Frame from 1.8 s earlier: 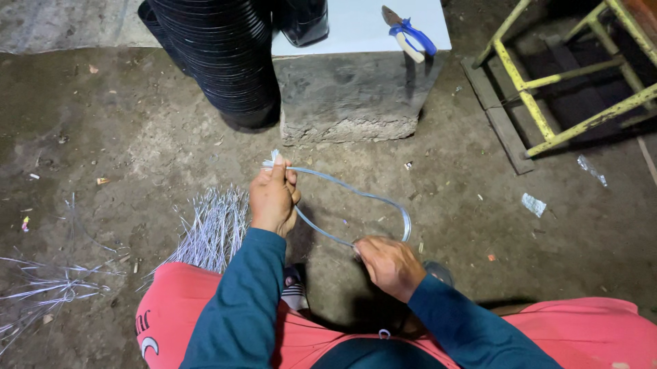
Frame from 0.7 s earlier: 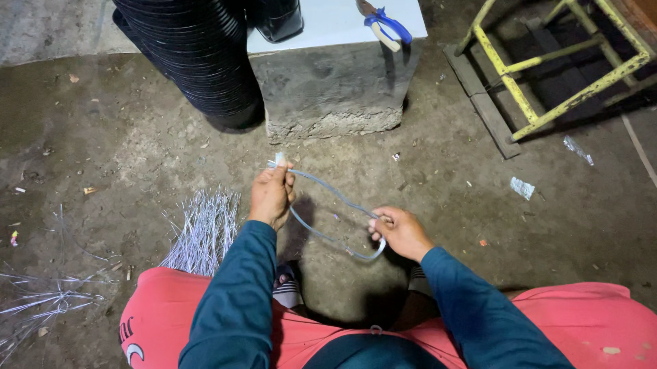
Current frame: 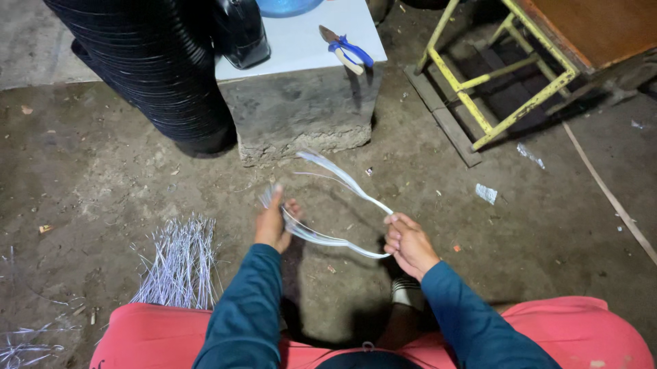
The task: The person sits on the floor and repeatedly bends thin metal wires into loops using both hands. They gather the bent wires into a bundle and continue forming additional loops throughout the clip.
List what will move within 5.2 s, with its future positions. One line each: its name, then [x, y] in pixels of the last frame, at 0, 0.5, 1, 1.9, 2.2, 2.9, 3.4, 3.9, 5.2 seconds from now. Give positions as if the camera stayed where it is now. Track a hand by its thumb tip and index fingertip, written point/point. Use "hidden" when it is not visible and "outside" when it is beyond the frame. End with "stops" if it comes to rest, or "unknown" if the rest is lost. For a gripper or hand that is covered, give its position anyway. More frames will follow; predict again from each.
bundle of thin metal wires: [354, 190] [341, 214] [359, 216] [330, 259] [361, 238] [393, 258] [400, 279] [415, 277] [401, 278]
left hand: [280, 191]/[285, 200] [284, 204]/[291, 208] [287, 203]/[291, 208] [276, 197]/[289, 198] [300, 196]/[308, 195] [357, 236]/[354, 229] [390, 277]/[403, 253] [397, 284]/[405, 267] [397, 269]/[402, 263]
right hand: [392, 218]/[387, 223] [376, 246]/[368, 253] [384, 258]/[373, 262] [364, 326]/[363, 322] [414, 343]/[420, 339] [443, 341]/[445, 336] [411, 302]/[416, 295] [436, 291]/[433, 280] [452, 276]/[449, 264]

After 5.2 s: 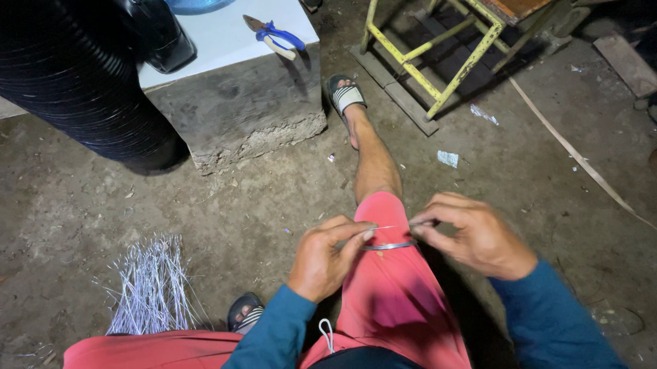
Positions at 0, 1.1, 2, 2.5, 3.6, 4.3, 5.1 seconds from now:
single thin metal wire: [390, 227] [283, 283] [283, 262] [309, 307] [311, 243] [267, 288] [249, 299]
left hand: [366, 237]/[371, 230] [213, 255]/[152, 262] [223, 235]/[226, 219] [228, 232]/[235, 213] [308, 255]/[316, 249] [224, 228]/[237, 223] [110, 262]/[123, 258]
right hand: [421, 233]/[416, 222] [375, 263]/[369, 242] [351, 310]/[340, 301] [347, 315]/[338, 304] [321, 244]/[320, 231] [285, 290]/[277, 284] [317, 304]/[322, 306]

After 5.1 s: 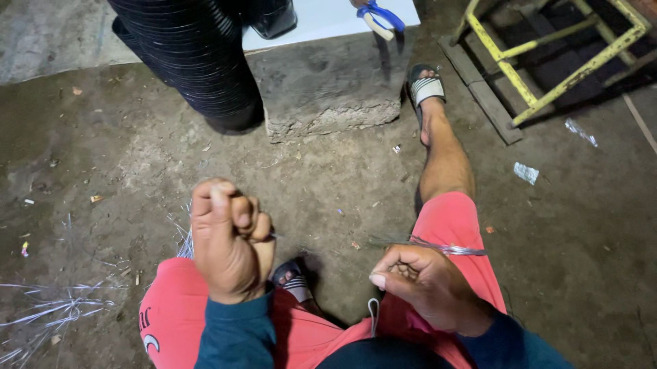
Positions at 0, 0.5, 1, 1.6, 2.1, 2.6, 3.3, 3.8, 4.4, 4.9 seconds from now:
single thin metal wire: [318, 256] [307, 262] [301, 266] [314, 206] [357, 212] [354, 219] [335, 209] [421, 251] [359, 149] [412, 210]
left hand: [216, 194]/[226, 192] [154, 219]/[165, 222] [136, 240]/[143, 250] [214, 194]/[214, 178] [383, 259]/[393, 235] [397, 255]/[400, 246] [395, 248]/[398, 244] [416, 256]/[409, 257] [436, 266]/[428, 272] [428, 269]/[425, 280]
right hand: [375, 279]/[378, 282] [388, 294]/[389, 290] [388, 298]/[388, 293] [407, 264]/[407, 265] [410, 252]/[411, 252] [407, 261]/[408, 262] [413, 253]/[406, 259] [431, 264]/[427, 258] [457, 280]/[451, 269] [447, 286]/[443, 274]

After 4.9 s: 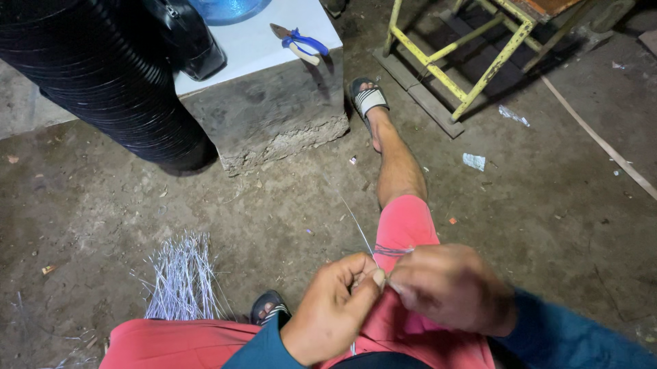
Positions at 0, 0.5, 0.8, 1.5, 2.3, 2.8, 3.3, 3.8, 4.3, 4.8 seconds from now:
bundle of thin metal wires: [393, 251] [393, 251] [393, 251] [393, 251] [393, 251] [393, 251] [393, 251] [393, 251] [393, 251] [417, 269]
single thin metal wire: [357, 225] [301, 185] [299, 190] [378, 280] [393, 278] [450, 211] [116, 285] hidden hidden hidden
single thin metal wire: hidden hidden hidden hidden hidden hidden hidden [447, 192] [439, 178] [451, 212]
left hand: [381, 280]/[381, 290] [377, 284]/[375, 287] [376, 284]/[373, 284] [373, 282]/[379, 282] [373, 290]/[374, 293] [303, 306]/[305, 286] [115, 304]/[118, 301] [135, 310]/[115, 299] [381, 293]/[380, 248] [395, 272]/[399, 267]
right hand: [401, 292]/[396, 281] [400, 290]/[393, 286] [397, 283]/[390, 292] [412, 306]/[388, 287] [416, 259]/[430, 275] [518, 148]/[515, 176] [435, 230]/[438, 218] [454, 210]/[443, 196] [442, 218]/[427, 210] [592, 205]/[579, 196]

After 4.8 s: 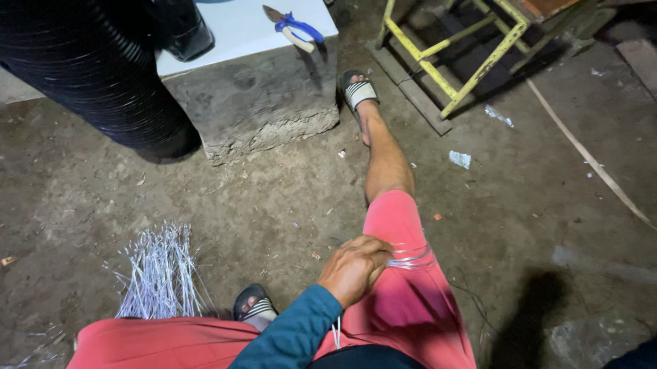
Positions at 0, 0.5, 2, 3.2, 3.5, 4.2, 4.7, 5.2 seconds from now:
bundle of thin metal wires: [407, 262] [390, 252] stops
single thin metal wire: [444, 205] [457, 245] [324, 244] [314, 227] [298, 269] [281, 264] [255, 283] [267, 291]
left hand: [384, 264]/[388, 259] [350, 232]/[348, 201] [284, 218]/[295, 205] [308, 227]/[318, 219] [256, 214]/[271, 204] [208, 207]/[222, 201] [106, 253]/[121, 252] [92, 272]/[109, 272]
right hand: [582, 202]/[570, 192] [500, 208]/[493, 197] [371, 292]/[360, 282] [326, 238]/[319, 206] [315, 277]/[306, 262] [328, 285]/[328, 291] [354, 306]/[356, 296] [360, 312]/[363, 303]

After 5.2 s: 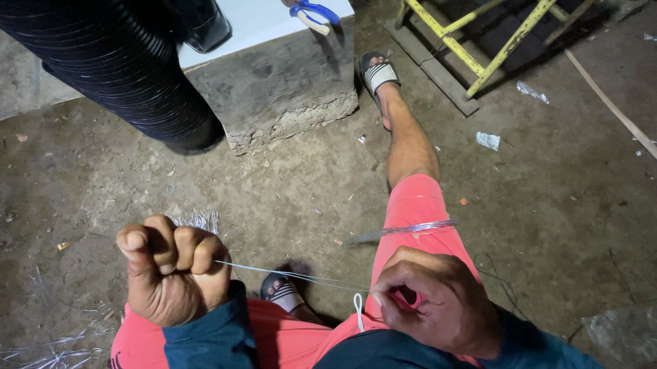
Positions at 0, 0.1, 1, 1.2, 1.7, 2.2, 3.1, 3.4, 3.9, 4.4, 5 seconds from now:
single thin metal wire: [287, 274] [286, 272] [319, 208] [321, 219] [316, 222] [319, 222] [328, 215] [350, 201] [361, 203] [361, 178] [366, 173]
left hand: [126, 252]/[141, 252] [130, 248]/[145, 248] [372, 254]/[365, 241] [373, 256]/[373, 247] [372, 252]/[375, 251] [372, 254]/[376, 255] [378, 260]/[378, 258] [383, 260]/[375, 264] [389, 264]/[387, 279] [390, 282]/[385, 285] [394, 279]/[387, 285]
right hand: [380, 297]/[384, 289] [382, 294]/[385, 287] [386, 249]/[386, 250] [386, 257]/[387, 260] [393, 257]/[384, 259] [395, 258]/[389, 263] [395, 261]/[390, 264] [395, 262]/[391, 264] [409, 280]/[405, 264] [415, 285]/[409, 281] [417, 292]/[408, 274]

